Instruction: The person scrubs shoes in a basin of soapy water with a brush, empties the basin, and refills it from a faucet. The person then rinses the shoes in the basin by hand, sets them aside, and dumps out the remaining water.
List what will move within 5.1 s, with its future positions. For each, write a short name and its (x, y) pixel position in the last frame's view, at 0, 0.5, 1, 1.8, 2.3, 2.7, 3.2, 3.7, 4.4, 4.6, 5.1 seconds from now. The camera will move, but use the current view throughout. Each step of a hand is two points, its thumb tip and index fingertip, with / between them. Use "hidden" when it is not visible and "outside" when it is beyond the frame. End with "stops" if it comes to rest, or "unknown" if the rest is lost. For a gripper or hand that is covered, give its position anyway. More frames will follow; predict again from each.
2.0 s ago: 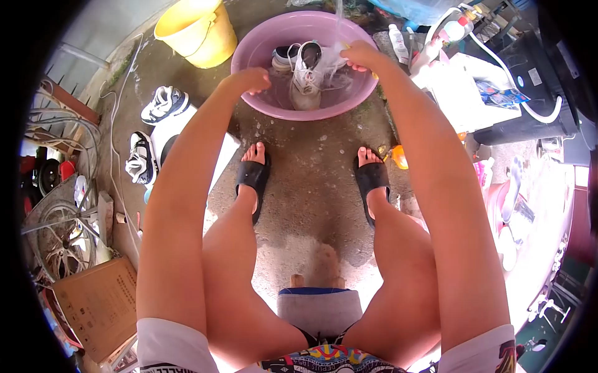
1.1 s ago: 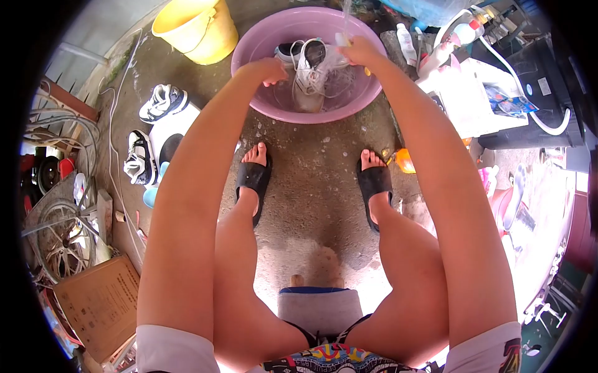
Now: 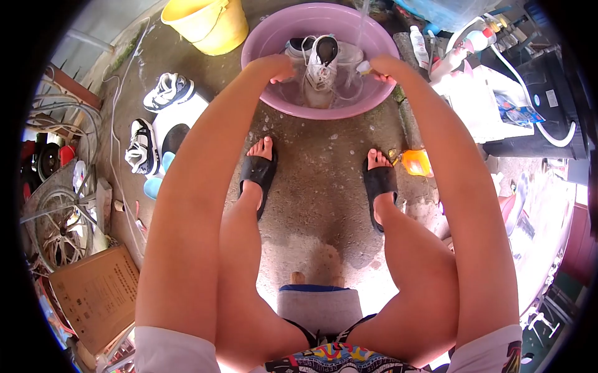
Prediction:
pink plastic basin: (320, 62) (320, 62) (320, 62) (320, 62) (320, 62) (320, 62) (320, 62) (320, 62) (320, 63) (320, 63) (315, 84)
yellow-handled scrub brush: (367, 68) (359, 69) (354, 69) (354, 72) (352, 72) (365, 80) (363, 74) (363, 72) (370, 82) (369, 85) (376, 88)
left hand: (291, 75)/(283, 76) (289, 76)/(282, 75) (287, 81)/(282, 78) (285, 82)/(278, 82) (284, 84)/(278, 85) (285, 85)/(281, 84) (286, 86)/(280, 83) (284, 83)/(279, 83) (317, 105)/(300, 99) (304, 120)/(303, 110) (297, 151)/(303, 142)
right hand: (373, 69)/(375, 77) (367, 64)/(364, 66) (362, 62)/(360, 66) (360, 65)/(358, 69) (356, 63)/(356, 66) (370, 69)/(371, 75) (375, 69)/(373, 71) (371, 65)/(368, 68) (376, 75)/(381, 81) (376, 80)/(383, 86) (383, 80)/(387, 88)

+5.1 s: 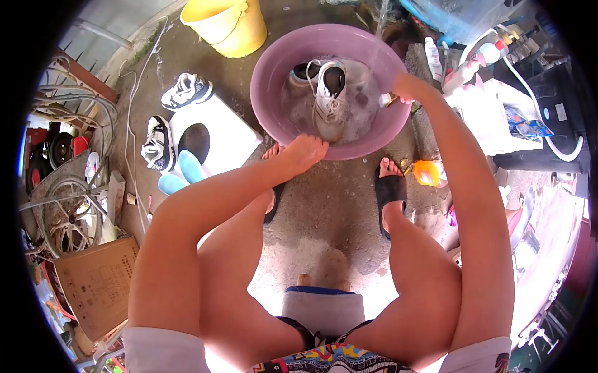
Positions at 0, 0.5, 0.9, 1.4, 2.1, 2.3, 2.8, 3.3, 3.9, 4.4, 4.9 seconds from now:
yellow-handled scrub brush: (390, 98) (391, 92) (387, 100) (407, 59) (374, 108) (373, 112) (426, 8) outside hidden outside (348, 85)
white sneaker with blue and orange accents: (330, 100) (325, 83) (343, 76) (334, 91) (329, 97) (329, 99) (332, 105) (325, 108) stops
left hand: (312, 157)/(317, 148) (325, 139)/(314, 121) (353, 104)/(333, 78) (346, 118)/(345, 95) (325, 97)/(320, 93) (317, 98)/(311, 96) (316, 98)/(311, 97) (288, 70)/(284, 70) (284, 51)/(274, 65) (307, 21)/(301, 32) (319, 50)/(324, 41)
right hand: (397, 91)/(401, 99) (395, 78)/(398, 90) (399, 83)/(394, 92) (400, 34)/(396, 38) (359, 99)/(360, 96) (356, 106)/(359, 100) outside outside unknown

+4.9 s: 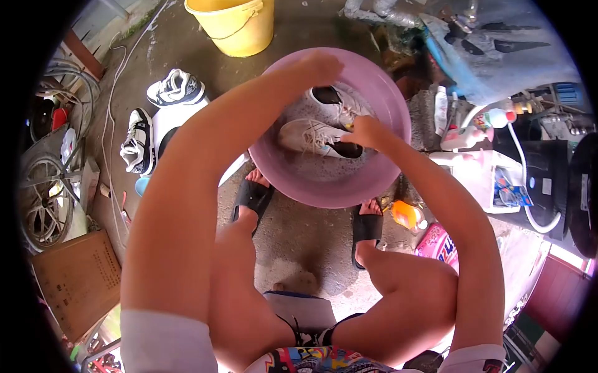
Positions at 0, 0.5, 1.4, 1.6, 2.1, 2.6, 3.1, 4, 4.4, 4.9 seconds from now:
yellow-handled scrub brush: (351, 126) (339, 136) (373, 118) (364, 135) (359, 120) (349, 122) (363, 117) (358, 120) (361, 112) (360, 104)
white sneaker with blue and orange accents: (320, 139) (318, 146) (340, 127) (338, 134) (334, 136) (330, 138) (334, 134) (334, 133) (334, 131) (333, 124)
white sneaker with blue and orange accents: (338, 104) (321, 98) (303, 127) (305, 134) (301, 135) (302, 140) (301, 138) (302, 137) (302, 139) (304, 119)
left hand: (331, 81)/(338, 70) (304, 121)/(299, 103) (333, 109)/(333, 90) (326, 110)/(326, 96) (322, 102)/(322, 92) (315, 110)/(314, 103) (313, 104)/(311, 107) (311, 106)/(308, 106) (312, 108)/(309, 106) (318, 105)/(304, 85)
right hand: (344, 140)/(356, 134) (344, 143)/(345, 140) (354, 102)/(365, 101) (343, 110)/(354, 107) (343, 106)/(350, 105) (329, 116)/(335, 114) (344, 104)/(349, 106) (342, 105)/(344, 108) (341, 104)/(343, 101) (347, 102)/(365, 105)

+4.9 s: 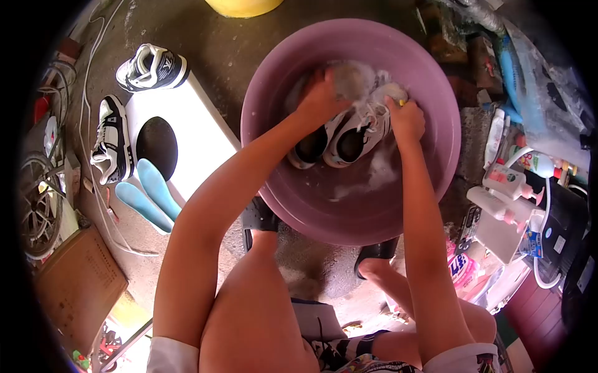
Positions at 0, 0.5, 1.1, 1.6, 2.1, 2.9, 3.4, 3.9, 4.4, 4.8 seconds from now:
yellow-handled scrub brush: (402, 104) (404, 132) (410, 135) (406, 141) (411, 146) (396, 185) (386, 185) (467, 180) (493, 224) (502, 243)
white sneaker with blue and orange accents: (364, 128) (369, 140) (370, 150) (368, 155) (371, 155) (360, 133) (368, 135) (440, 151) (493, 162) (507, 180)
white sneaker with blue and orange accents: (327, 117) (332, 131) (332, 138) (332, 142) (331, 136) (322, 122) (338, 111) (403, 97) (394, 95) (388, 99)
left hand: (348, 100)/(331, 68) (357, 89)/(341, 75) (351, 105)/(343, 89) (345, 106)/(346, 84) (343, 103)/(328, 88) (331, 119)/(300, 95) (347, 100)/(329, 95) (399, 154)/(359, 70) (402, 163)/(352, 52) (400, 174)/(336, 43)
right hand: (386, 100)/(408, 106) (390, 106)/(393, 107) (387, 123)/(399, 123) (381, 132)/(396, 121) (385, 132)/(401, 129) (375, 141)/(393, 139) (377, 126)/(373, 135) (438, 152)/(459, 158) (461, 195)/(504, 180) (480, 224)/(515, 202)

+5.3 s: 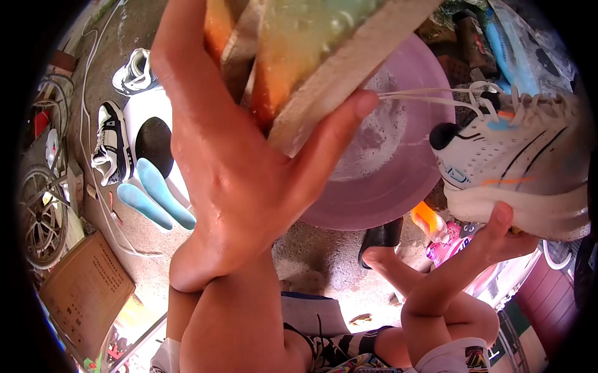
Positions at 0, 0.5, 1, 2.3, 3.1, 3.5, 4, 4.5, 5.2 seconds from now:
white sneaker with blue and orange accents: (519, 163) (516, 164) (535, 188) (585, 243) (540, 166) (531, 161) (476, 109) (228, 110) (123, 152)
white sneaker with blue and orange accents: (304, 56) (274, 58) (100, 138) (79, 273) (76, 194) (105, 168) (181, 139) stops
left hand: (352, 131)/(236, 11) (322, 120)/(185, 16) (92, 175)/(86, 158) (81, 235)/(89, 182) (54, 202)/(64, 142) (86, 193)/(100, 153) (166, 148)/(173, 142) (170, 269)/(156, 152) (133, 165)/(110, 168)
right hand: (505, 209)/(537, 182) (510, 211)/(540, 183) (569, 245)/(548, 234) unknown

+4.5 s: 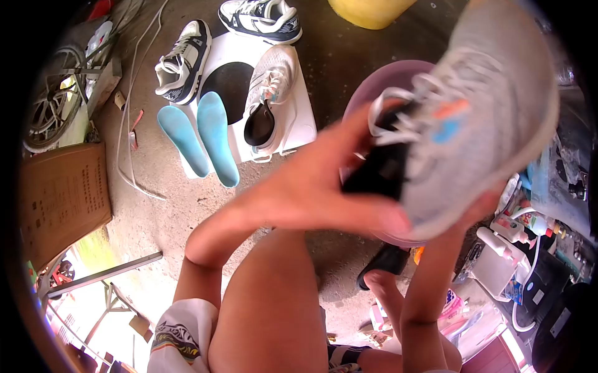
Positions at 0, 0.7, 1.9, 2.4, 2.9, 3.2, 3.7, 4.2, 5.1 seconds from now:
yellow-handled scrub brush: hidden (450, 198) (452, 173) (402, 198) (406, 145) (422, 167) (392, 186) (407, 133) (392, 144)
white sneaker with blue and orange accents: (462, 126) (225, 71) (231, 95) stops
left hand: (401, 195)/(393, 104) (234, 89)/(201, 76) (277, 96)/(272, 80) (375, 159)/(378, 155) (376, 158)/(378, 156) (376, 157)/(379, 156) (374, 159)/(377, 157) (373, 159)/(376, 156) (375, 157)/(383, 147)
right hand: (499, 175)/(470, 136) (477, 148)/(479, 141) (469, 156)/(472, 152) (421, 189)/(426, 194) (408, 159)/(404, 161) (432, 176)/(430, 179) (405, 187)/(407, 192) (402, 139)/(403, 133) (401, 161)/(395, 147)

